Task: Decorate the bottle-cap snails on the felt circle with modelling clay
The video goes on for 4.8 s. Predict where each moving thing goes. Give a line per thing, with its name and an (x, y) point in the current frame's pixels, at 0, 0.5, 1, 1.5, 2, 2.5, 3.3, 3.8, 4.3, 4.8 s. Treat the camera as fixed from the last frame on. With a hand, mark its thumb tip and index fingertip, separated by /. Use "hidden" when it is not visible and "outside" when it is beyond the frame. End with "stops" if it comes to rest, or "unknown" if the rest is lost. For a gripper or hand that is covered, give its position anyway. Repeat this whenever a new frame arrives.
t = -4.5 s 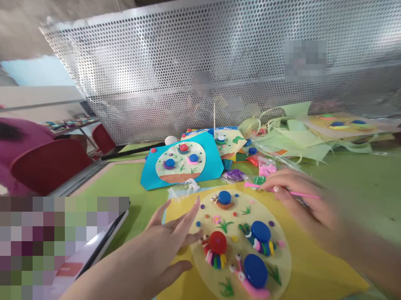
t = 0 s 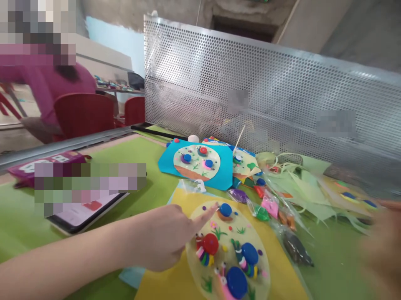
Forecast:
plastic bag of dark clay: (296, 247) (296, 247) (296, 247) (296, 247) (267, 221) (260, 238) (258, 241) (272, 216) (275, 232) (282, 233)
left hand: (178, 240)/(215, 206) (174, 222)/(201, 190) (174, 210)/(183, 204) (195, 205)/(198, 197) (247, 221)/(268, 204) (242, 224)/(259, 189) (250, 226)/(235, 182) (254, 217)/(232, 180) (249, 223)/(231, 179) (252, 236)/(231, 178)

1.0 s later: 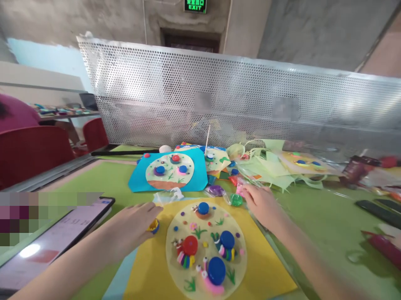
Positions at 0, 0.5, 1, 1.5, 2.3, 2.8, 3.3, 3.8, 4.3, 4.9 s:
plastic bag of dark clay: (267, 221) (267, 221) (234, 208) (227, 225) (224, 229) (244, 201) (250, 214) (250, 214) hidden hidden
left hand: (149, 229)/(159, 220) (170, 216)/(174, 207) (207, 215)/(219, 194) (210, 218)/(213, 183) (212, 218)/(198, 183) (211, 210)/(197, 181) (211, 216)/(196, 181) (214, 226)/(196, 180) (217, 240)/(227, 196) (223, 262)/(247, 224)
right hand: (245, 191)/(240, 196) (259, 208)/(276, 217) (228, 219)/(234, 203) (222, 232)/(227, 225) (218, 237)/(222, 221) (239, 206)/(242, 201) (246, 211)/(250, 204) (237, 210)/(242, 197) (222, 244)/(232, 245) (225, 240)/(238, 247)

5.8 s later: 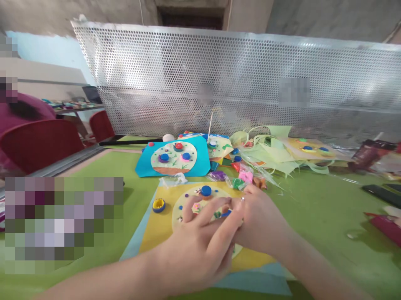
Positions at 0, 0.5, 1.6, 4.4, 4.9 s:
tiny piece of dark clay: hidden hidden (225, 218) (235, 225) (233, 222)
left hand: (223, 236)/(242, 201) (219, 234)/(234, 194) (219, 223)/(214, 184) (227, 210)/(214, 194) (225, 211)/(216, 196)

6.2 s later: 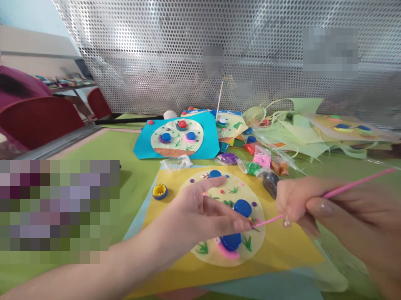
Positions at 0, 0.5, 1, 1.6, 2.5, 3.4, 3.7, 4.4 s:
pink plastic sculpting tool: (326, 196) (329, 177) (327, 180) (318, 184) (287, 184) (283, 195) (286, 192) (285, 184)
left hand: (253, 220)/(226, 179) (236, 227)/(241, 188) (230, 276)/(255, 231) (236, 217)/(245, 181) (235, 212)/(232, 165) (237, 206)/(222, 164) (250, 225)/(230, 169) (251, 212)/(235, 176)
right hand: (308, 202)/(293, 225) (308, 180)/(297, 201) (307, 180)/(294, 203) (298, 187)/(290, 209) (275, 183)/(271, 205) (240, 219)/(263, 201) (240, 228)/(267, 202) (244, 226)/(264, 197)

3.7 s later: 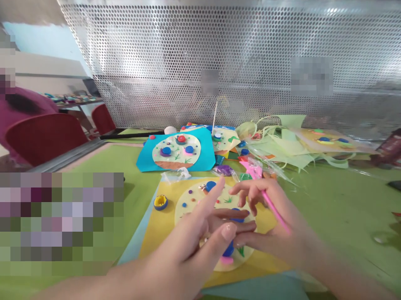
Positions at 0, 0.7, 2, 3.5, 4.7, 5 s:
pink plastic sculpting tool: (266, 198) (265, 192) (306, 188) (283, 210) (268, 201) (268, 202)
tiny piece of dark clay: hidden hidden hidden (237, 241) (234, 228) (234, 225)
left hand: (235, 223)/(223, 180) (235, 213)/(227, 186) (236, 219)/(216, 185) (245, 253)/(211, 171) (243, 236)/(213, 171) (239, 228)/(211, 168)
right hand: (231, 231)/(252, 207) (235, 229)/(251, 203) (311, 184)/(277, 193) (282, 205)/(261, 225) (269, 189)/(261, 211) (265, 188)/(256, 211)

